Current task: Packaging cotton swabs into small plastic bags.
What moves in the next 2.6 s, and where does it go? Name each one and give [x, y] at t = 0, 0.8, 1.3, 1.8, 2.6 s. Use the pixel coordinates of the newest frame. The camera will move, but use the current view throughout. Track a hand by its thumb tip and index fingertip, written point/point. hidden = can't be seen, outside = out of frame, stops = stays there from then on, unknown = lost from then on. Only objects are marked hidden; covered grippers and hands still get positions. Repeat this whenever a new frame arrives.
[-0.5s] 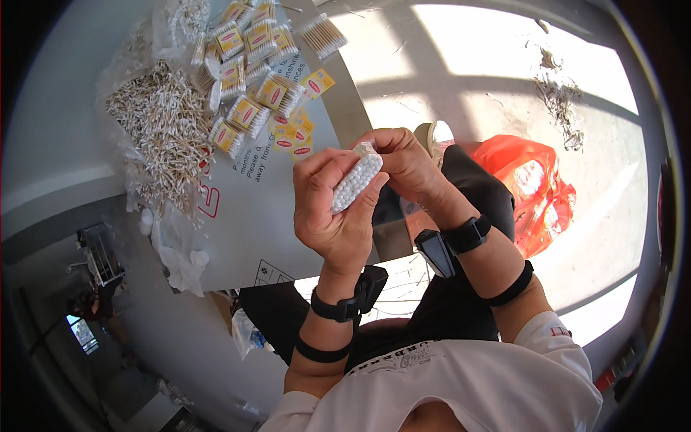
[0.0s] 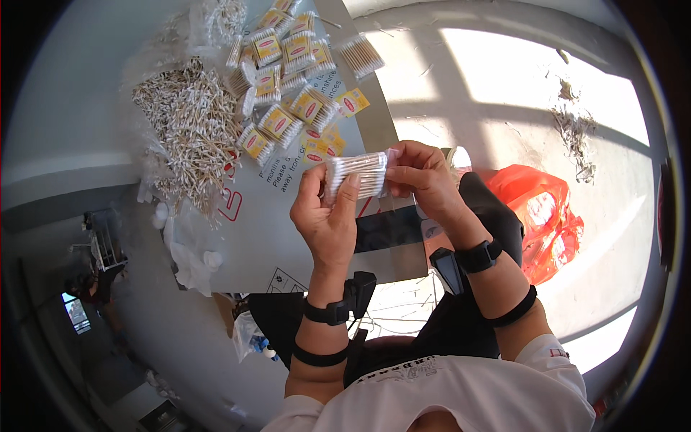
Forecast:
clear bag of cotton swabs: [357, 176] [297, 98] stops
bag of cotton swabs with yellow label: [248, 103] [245, 99] [344, 166] [362, 177] hidden
left hand: [353, 175]/[340, 170] [250, 113]/[240, 107] [356, 182]/[351, 184] [326, 127]/[345, 108] [419, 140]/[395, 107]
right hand: [387, 171]/[385, 163] [382, 155]/[378, 154] [370, 165]/[375, 181] [399, 170]/[404, 166] [401, 156]/[405, 153]

